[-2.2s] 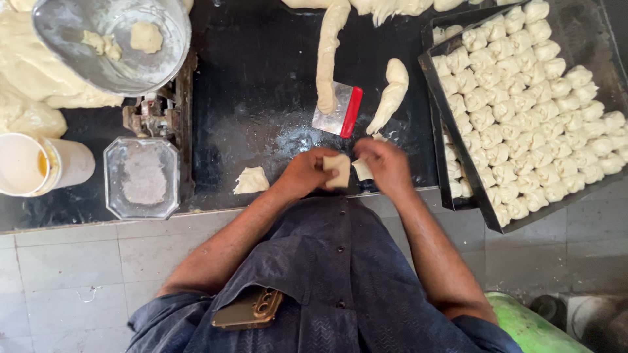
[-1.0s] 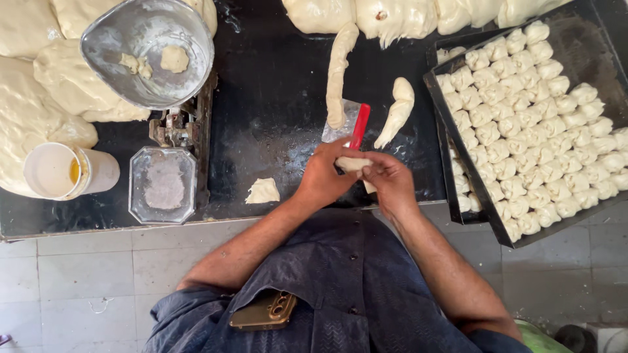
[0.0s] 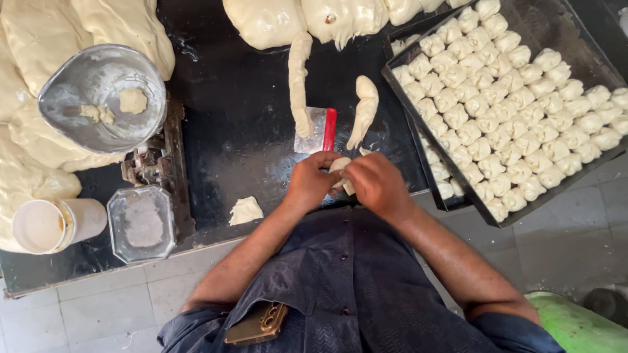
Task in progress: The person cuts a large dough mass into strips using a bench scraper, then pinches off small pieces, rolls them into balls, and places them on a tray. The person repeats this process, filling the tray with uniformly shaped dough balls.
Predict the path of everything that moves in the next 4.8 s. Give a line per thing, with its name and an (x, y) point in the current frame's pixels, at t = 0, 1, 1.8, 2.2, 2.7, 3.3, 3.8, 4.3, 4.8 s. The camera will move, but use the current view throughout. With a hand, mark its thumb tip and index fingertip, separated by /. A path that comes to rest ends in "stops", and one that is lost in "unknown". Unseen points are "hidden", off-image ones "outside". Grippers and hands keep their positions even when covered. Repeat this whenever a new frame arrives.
small dough piece: (341, 169) (581, 20) (541, 50) stops
small dough piece: (348, 180) (348, 180) (352, 193) (321, 173) (315, 176) (335, 171) stops
left hand: (341, 175)/(339, 158) (309, 166)/(312, 160) (345, 200)/(340, 181) (321, 177)/(316, 163) (316, 177)/(312, 167) (338, 179)/(338, 166) (341, 172)/(341, 156) (334, 167)/(330, 169) (335, 180)/(332, 154)
right hand: (344, 172)/(346, 166) (591, 8)/(604, 2) (355, 200)/(352, 188) (362, 148)/(353, 144) (346, 154)/(343, 153) (341, 167)/(348, 157) (348, 163)/(338, 155) (367, 208)/(368, 203) (344, 163)/(348, 157)

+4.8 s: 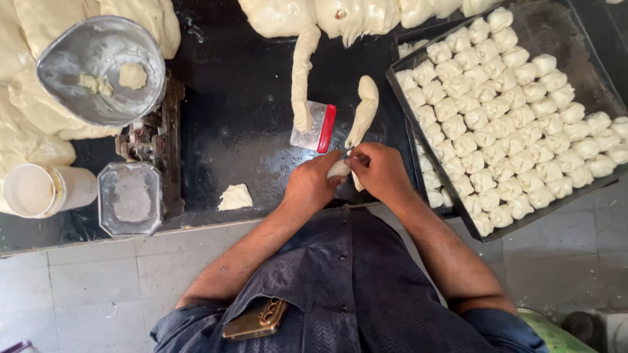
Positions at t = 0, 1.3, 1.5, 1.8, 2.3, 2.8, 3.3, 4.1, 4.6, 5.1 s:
small dough piece: (339, 169) (546, 48) stops
small dough piece: (357, 182) (357, 182) (357, 182) (384, 182) (326, 171) (317, 179) (319, 173) (338, 173) (339, 170) (334, 167)
left hand: (341, 179)/(340, 153) (327, 170)/(329, 163) (333, 172)/(335, 165) (342, 184)/(346, 179) (333, 179)/(331, 169) (317, 176)/(317, 168) (319, 171)/(317, 161) (331, 168)/(340, 156) (344, 181)/(343, 159) (333, 180)/(333, 153)
right hand: (351, 163)/(355, 157) (590, 21)/(593, 22) (565, 64)/(567, 60) (383, 188)/(390, 180) (376, 160)/(378, 151) (355, 136)/(362, 127) (350, 172)/(348, 157) (343, 182)/(340, 175) (345, 167)/(347, 160) (360, 153)/(363, 146)

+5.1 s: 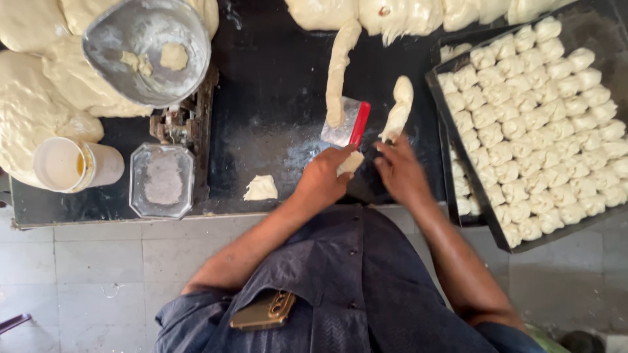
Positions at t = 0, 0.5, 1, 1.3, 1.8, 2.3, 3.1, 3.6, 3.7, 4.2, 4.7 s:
small dough piece: (350, 164) (357, 157) (414, 143) (625, 39) (575, 43) stops
small dough piece: (260, 188) (260, 188) (260, 188) (260, 188) (280, 184) (306, 179) (345, 174) (355, 161) (364, 160) (345, 161) (370, 151)
left hand: (348, 177)/(351, 149) (350, 159)/(356, 150) (348, 157)/(354, 150) (327, 162)/(331, 159) (288, 172)/(278, 167) (306, 186)/(298, 180) (346, 171)/(341, 161) (358, 162)/(357, 149) (361, 170)/(358, 145) (348, 162)/(342, 165) (363, 156)/(362, 146)
right hand: (378, 152)/(381, 145) (357, 179)/(358, 164) (410, 152)/(422, 136) (605, 54)/outside outside (393, 154)/(388, 149) (355, 169)/(357, 158) (369, 161)/(365, 147) (367, 162)/(368, 149) (424, 168)/(395, 169) (367, 162)/(374, 150)

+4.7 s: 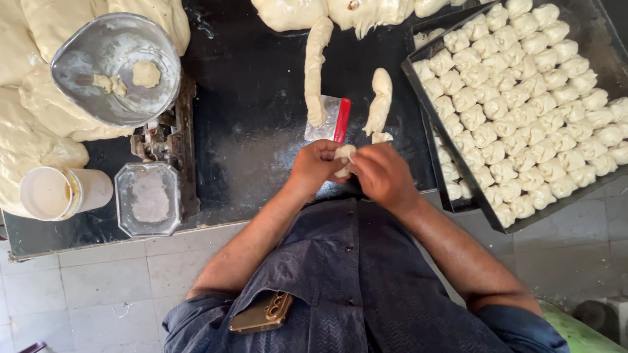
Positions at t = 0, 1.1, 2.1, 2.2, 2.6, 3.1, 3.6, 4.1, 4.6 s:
bench scraper with red handle: (328, 120) (328, 120) (328, 120) (328, 120) (328, 120) (328, 120) (328, 120) (328, 120) (312, 147)
long dough strip: (313, 71) (313, 71) (323, 103) (331, 110) (304, 187) (300, 209) (316, 216) (318, 199) (291, 206)
small dough piece: (344, 157) outside (431, 95) stops
left hand: (346, 158)/(346, 148) (301, 161)/(305, 156) (343, 143)/(331, 135) (336, 142)/(331, 134) (246, 178)/(242, 172) (257, 204)/(254, 198) (289, 210)/(291, 202) (270, 228)/(268, 217) (252, 239)/(250, 231)
right hand: (350, 165)/(354, 153) outside (318, 96)/(336, 70) (325, 121)/(342, 82) (368, 160)/(379, 143) (367, 200)/(369, 188) (339, 220)/(328, 204) (309, 207)/(299, 193) (316, 140)/(319, 124)

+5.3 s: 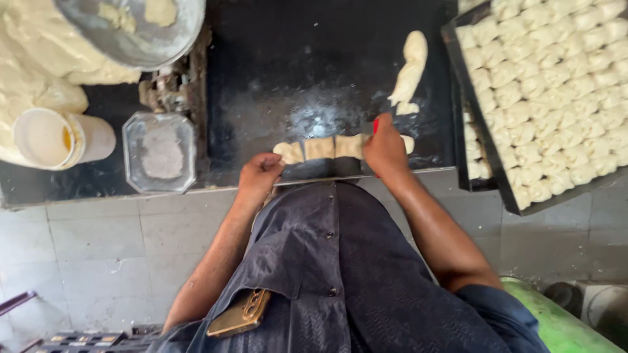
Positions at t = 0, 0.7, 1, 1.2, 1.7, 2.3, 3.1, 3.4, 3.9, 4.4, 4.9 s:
bench scraper with red handle: (373, 135) (339, 99) (324, 77) stops
small dough piece: (289, 152) (277, 156) (296, 151) (317, 157) (326, 140) (343, 138) (341, 143) (328, 140) (349, 132) (474, 104) outside
small dough piece: (319, 148) (319, 148) (319, 148) (319, 148) (319, 148) (319, 148) (319, 148) (319, 148) (319, 148) (319, 148) (372, 154)
left hand: (282, 166)/(279, 160) (281, 156)/(272, 155) (287, 158)/(291, 142) (303, 156)/(315, 145) (327, 145)/(322, 130) (333, 149)/(330, 124) (339, 139)/(345, 125) (335, 144)/(330, 119) (342, 133)/(345, 122) (324, 136)/(330, 127) (317, 148)/(318, 143)
right hand: (377, 138)/(383, 123) (358, 86)/(371, 67) (396, 118)/(396, 112) (389, 116)/(393, 109) (379, 118)/(375, 113) (344, 136)/(344, 124) (345, 154)/(344, 149) (340, 141)/(340, 127) (353, 148)/(354, 139) (477, 113)/(490, 96) outside

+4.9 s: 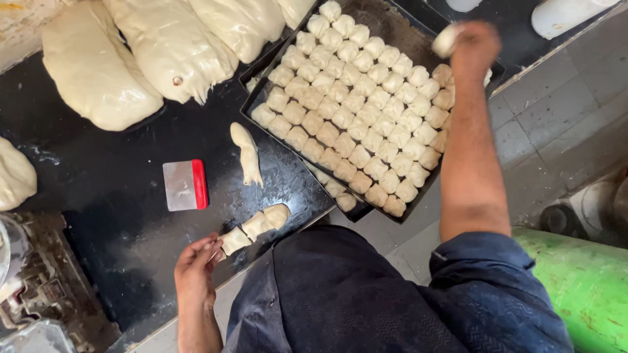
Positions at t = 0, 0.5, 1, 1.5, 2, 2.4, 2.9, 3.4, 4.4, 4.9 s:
small dough piece: (446, 40) (415, 66) stops
small dough piece: (233, 241) (190, 267) outside outside outside outside outside (67, 344) outside (169, 301)
left hand: (208, 247)/(208, 241) (232, 256)/(220, 248) (214, 235)/(210, 223) (218, 231)/(215, 217) (223, 231)/(223, 214) (218, 235)/(215, 219) (224, 247)/(205, 225) (228, 232)/(226, 223) (212, 229)/(219, 214) (211, 234)/(212, 225)
right hand: (483, 16)/(484, 17) (281, 170)/(280, 168) (233, 211)/(233, 215) (217, 225)/(215, 216) (224, 241)/(217, 227) (224, 225)/(218, 216) (214, 234)/(217, 225) (246, 207)/(249, 209) (217, 253)/(206, 246) (284, 192)/(286, 172)

